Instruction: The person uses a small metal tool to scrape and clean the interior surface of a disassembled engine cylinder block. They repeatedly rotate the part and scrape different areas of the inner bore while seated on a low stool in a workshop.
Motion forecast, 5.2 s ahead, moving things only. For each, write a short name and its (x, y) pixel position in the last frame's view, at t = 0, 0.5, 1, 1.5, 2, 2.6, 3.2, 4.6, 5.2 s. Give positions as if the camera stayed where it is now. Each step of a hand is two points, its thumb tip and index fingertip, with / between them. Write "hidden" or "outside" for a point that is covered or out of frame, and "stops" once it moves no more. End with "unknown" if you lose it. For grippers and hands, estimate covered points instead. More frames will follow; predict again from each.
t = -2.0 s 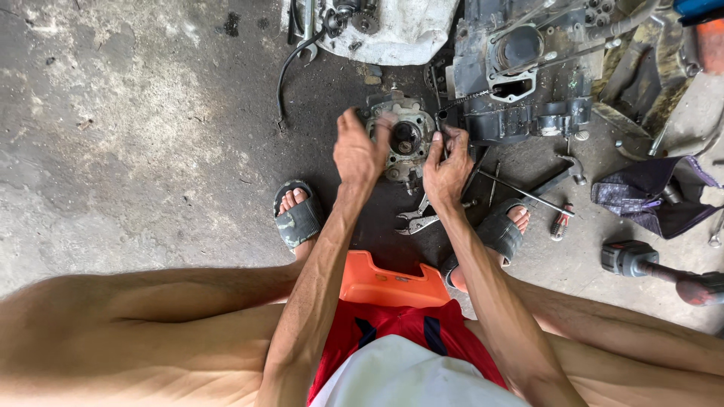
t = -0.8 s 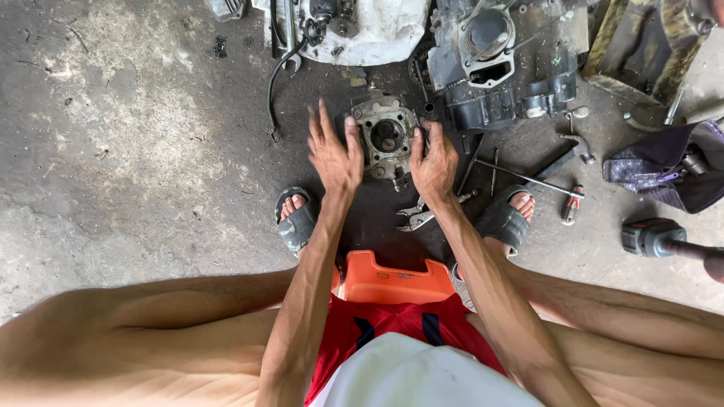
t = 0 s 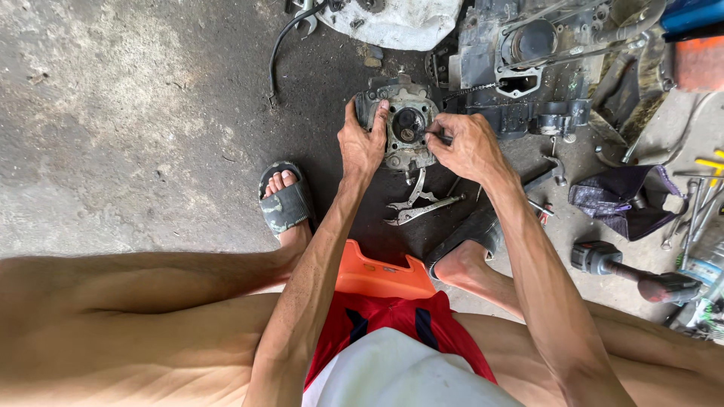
small metal scraping tool: (437, 136) (425, 134) (428, 136) (432, 131) (426, 138) (422, 138) (434, 141) (433, 138) (427, 137)
right hand: (429, 136)/(434, 139) (422, 141)/(424, 140) (418, 137)/(417, 139) (424, 132)/(425, 133) (418, 141)/(419, 143) (416, 141)/(414, 140) (427, 143)/(428, 143) (425, 141)/(423, 143) (418, 137)/(416, 139)

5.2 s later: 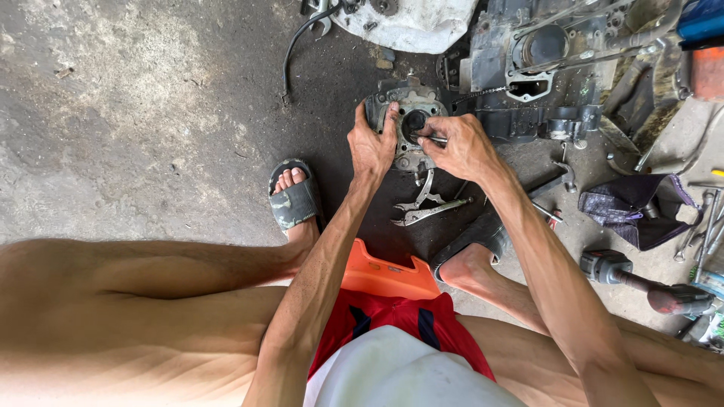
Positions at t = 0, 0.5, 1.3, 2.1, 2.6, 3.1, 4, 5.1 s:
right hand: (425, 138)/(423, 140) (422, 136)/(422, 138) (435, 146)/(435, 146) (425, 138)/(422, 132) (436, 143)/(437, 146) (435, 141)/(432, 145) (433, 141)/(438, 141) (440, 145)/(438, 143)

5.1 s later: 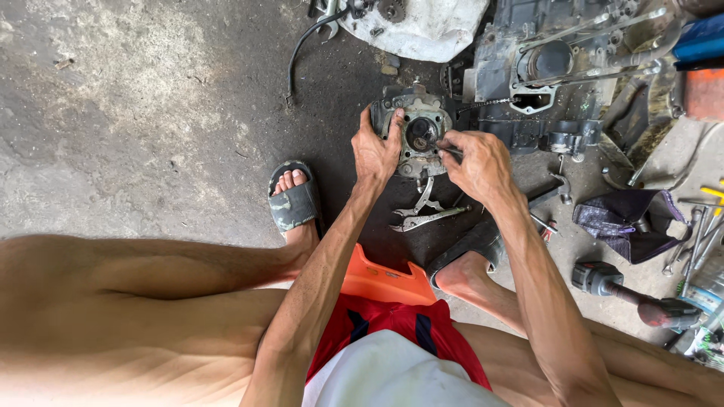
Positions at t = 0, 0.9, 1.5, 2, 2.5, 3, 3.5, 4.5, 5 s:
small metal scraping tool: (448, 148) (447, 147) (438, 138) (439, 136) (451, 141) stops

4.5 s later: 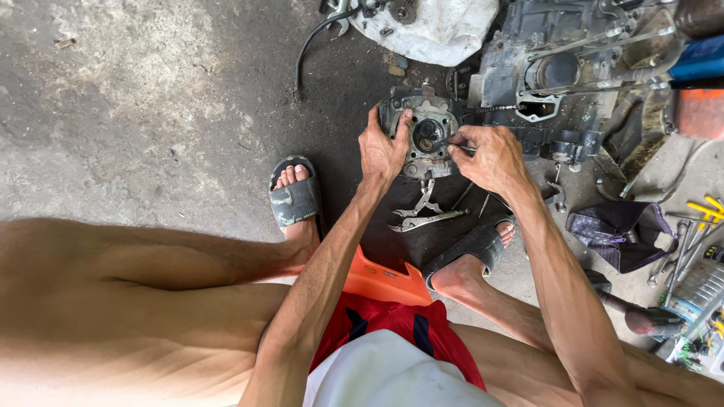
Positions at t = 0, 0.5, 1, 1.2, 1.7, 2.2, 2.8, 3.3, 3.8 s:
small metal scraping tool: (458, 146) (460, 145) (461, 135) (459, 136) (458, 131) (460, 132) (458, 130) (453, 136) (455, 128)
right hand: (454, 149)/(454, 147) (454, 147)/(451, 147) (458, 138)/(452, 136) (455, 142)/(451, 138) (453, 137)/(450, 133) (453, 134)/(451, 136) (452, 134)/(450, 138) (449, 139)/(449, 135) (449, 132)/(448, 128)

